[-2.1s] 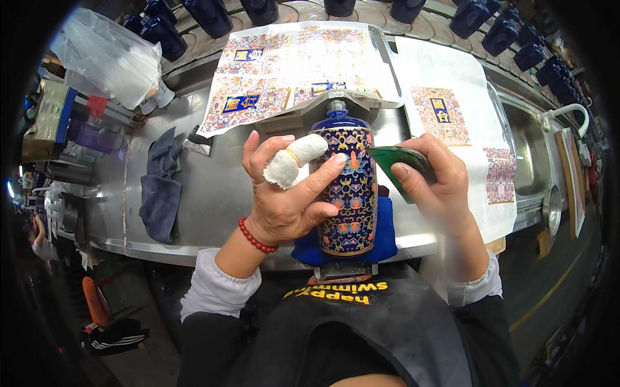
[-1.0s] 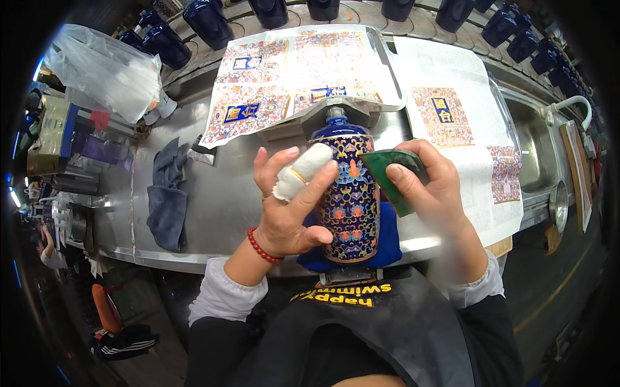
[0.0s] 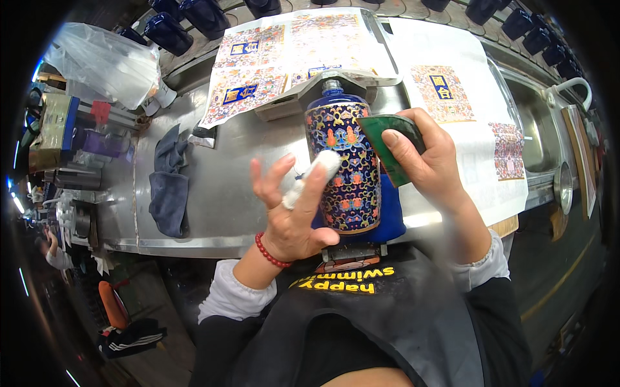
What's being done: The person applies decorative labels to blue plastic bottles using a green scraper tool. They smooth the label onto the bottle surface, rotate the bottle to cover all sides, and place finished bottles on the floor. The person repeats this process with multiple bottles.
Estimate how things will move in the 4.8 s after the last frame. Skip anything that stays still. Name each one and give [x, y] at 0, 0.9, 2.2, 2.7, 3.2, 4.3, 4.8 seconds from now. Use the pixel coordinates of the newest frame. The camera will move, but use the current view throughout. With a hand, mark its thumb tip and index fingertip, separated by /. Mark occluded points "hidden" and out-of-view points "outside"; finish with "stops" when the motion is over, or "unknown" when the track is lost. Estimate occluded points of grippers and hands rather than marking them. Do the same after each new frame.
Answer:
green scraper: [389, 140] [390, 213] hidden hidden hidden hidden hidden
left hand: [341, 243]/[323, 166] [340, 270]/[335, 223] [337, 239]/[330, 176] [332, 246]/[333, 183] [343, 234]/[338, 184] [342, 223]/[338, 159] [306, 79]/[352, 101]
right hand: [388, 133]/[390, 127] [386, 224]/[387, 209] [387, 201]/[367, 170] [389, 201]/[369, 171] unknown

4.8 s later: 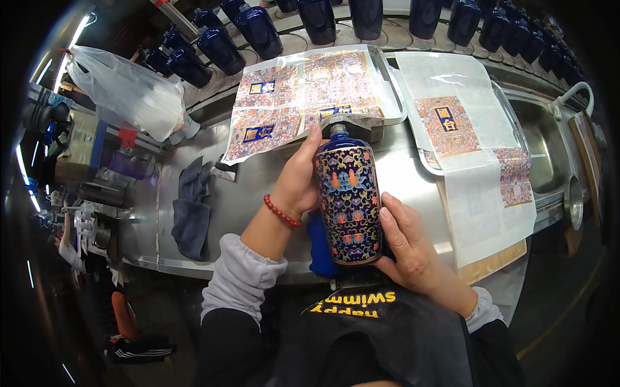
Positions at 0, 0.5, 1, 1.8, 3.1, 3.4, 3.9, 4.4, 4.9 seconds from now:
blue bottle with ornate floral label: [349, 199] [334, 220] [265, 277] [325, 229] [348, 230] [347, 230] [347, 235] stops
green scraper: hidden hidden hidden hidden [358, 161] [369, 180] [385, 193] [397, 183] [388, 194]
left hand: [316, 123]/[358, 142] [283, 153]/[304, 138] [185, 254]/[201, 217] [277, 157]/[301, 138] [318, 153]/[340, 137] [317, 156]/[340, 138] [315, 159]/[337, 139] stops
right hand: [373, 254]/[379, 211] [376, 262]/[381, 246] [336, 287]/[326, 282] [359, 268]/[350, 257] [359, 178]/[355, 154] [361, 192]/[358, 166] [378, 212]/[343, 209] [384, 204]/[353, 201] [380, 209]/[349, 208]

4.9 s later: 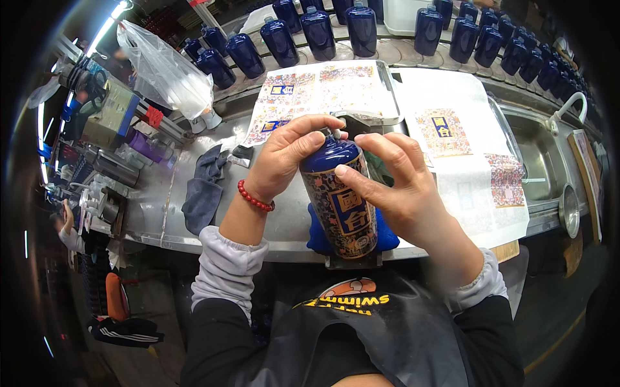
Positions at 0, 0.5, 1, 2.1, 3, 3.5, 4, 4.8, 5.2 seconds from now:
blue bottle with ornate floral label: [341, 200] [341, 199] [341, 198] [335, 195] [324, 195] [276, 203] [225, 232] [203, 252] [200, 256]
green scraper: [378, 166] [378, 165] [395, 153] [409, 162] [372, 267] [346, 263] [305, 269] [273, 277] [268, 279]
left hand: [318, 136]/[338, 125] [318, 137]/[338, 124] [315, 137]/[336, 126] [304, 131]/[321, 124] [275, 140]/[291, 133] [211, 153]/[225, 150] [161, 206]/[172, 196] [148, 243]/[158, 232] [148, 250]/[157, 237]
right hand: [372, 183]/[345, 172] [371, 184]/[342, 173] [373, 176]/[352, 155] [405, 180]/[385, 166] [366, 267]/[348, 247] [345, 266]/[321, 236] [299, 264]/[274, 237] [266, 280]/[246, 251] [261, 279]/[245, 254]

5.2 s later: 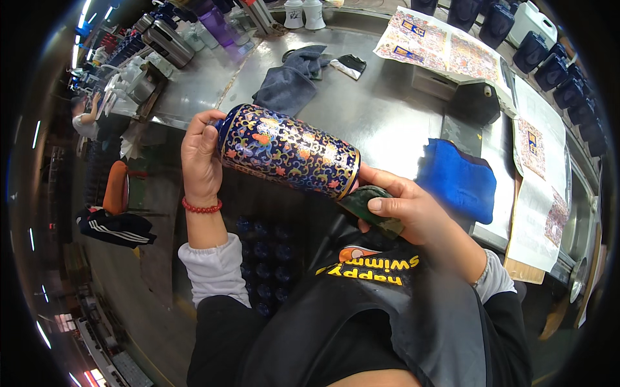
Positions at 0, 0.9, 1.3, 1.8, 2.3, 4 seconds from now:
blue bottle with ornate floral label: [289, 151] [468, 149] [474, 148] [477, 142] stops
green scraper: [371, 208] [481, 246] [481, 244] [478, 231] [483, 204] [498, 181]
left hand: [206, 124]/[223, 112] [464, 63]/[469, 81] [477, 62]/[471, 81] [474, 80]/[463, 80] [457, 194]/[466, 141] [454, 197]/[477, 201]
right hand: [370, 206]/[344, 169] [501, 231]/[471, 210] [501, 227]/[469, 211] [486, 221]/[465, 207] [486, 216]/[493, 203] [499, 175]/[498, 171]

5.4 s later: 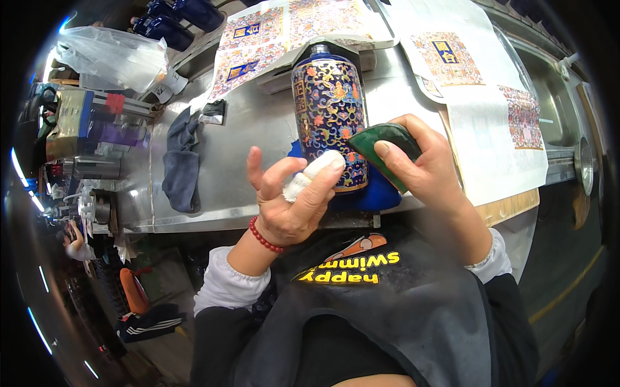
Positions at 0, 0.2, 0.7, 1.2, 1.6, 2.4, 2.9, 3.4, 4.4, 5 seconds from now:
green scraper: [385, 148] [385, 151] [383, 152] [363, 177] [361, 172] [382, 160] [384, 159] [394, 155] [394, 151] [377, 150]
left hand: [324, 191]/[336, 174] [328, 198]/[341, 181] [334, 193]/[309, 151] [344, 190]/[297, 135] [345, 190]/[295, 134] [329, 198]/[346, 191] [332, 196]/[353, 187] [351, 199]/[364, 178] [336, 207]/[332, 182] [350, 186]/[305, 126]
right hand: [378, 147]/[382, 136] [379, 148]/[383, 137] [380, 161]/[378, 144] [367, 182]/[365, 171] [366, 179]/[367, 169] [378, 165]/[380, 154] [383, 164]/[384, 155] [390, 159]/[392, 148] [385, 159]/[385, 143] [388, 171]/[377, 156]

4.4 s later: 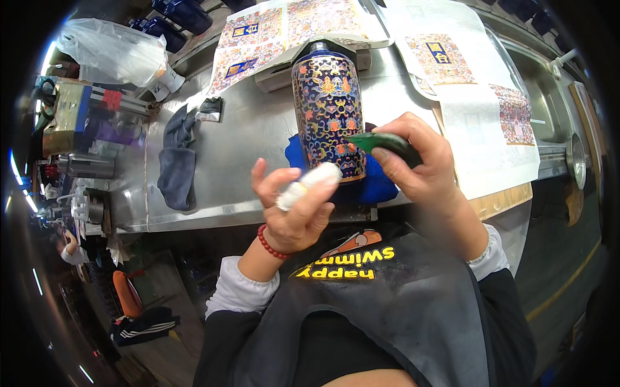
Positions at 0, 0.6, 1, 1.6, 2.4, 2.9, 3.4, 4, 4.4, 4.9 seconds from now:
blue bottle with ornate floral label: [329, 115] [329, 114] [328, 111] [333, 113] [237, 190] [179, 301] [194, 294] [228, 278] stops
green scraper: [385, 146] [369, 145] [368, 136] [363, 145] [355, 160] [198, 249] hidden hidden hidden hidden
left hand: [330, 202]/[325, 177] [343, 182]/[300, 123] [352, 194]/[310, 125] [297, 46]/[331, 59] [116, 173]/[135, 122] [135, 321]/[134, 313] [189, 296]/[186, 300] [226, 278]/[225, 284] [228, 274]/[227, 279] [242, 272]/[238, 275]
right hand: [377, 154]/[376, 139] [379, 166]/[368, 150] [372, 151]/[362, 132] [369, 193]/[361, 138] [330, 189]/[326, 122] [210, 252]/[171, 250] [217, 214]/[192, 219] [217, 211]/[194, 210] stops

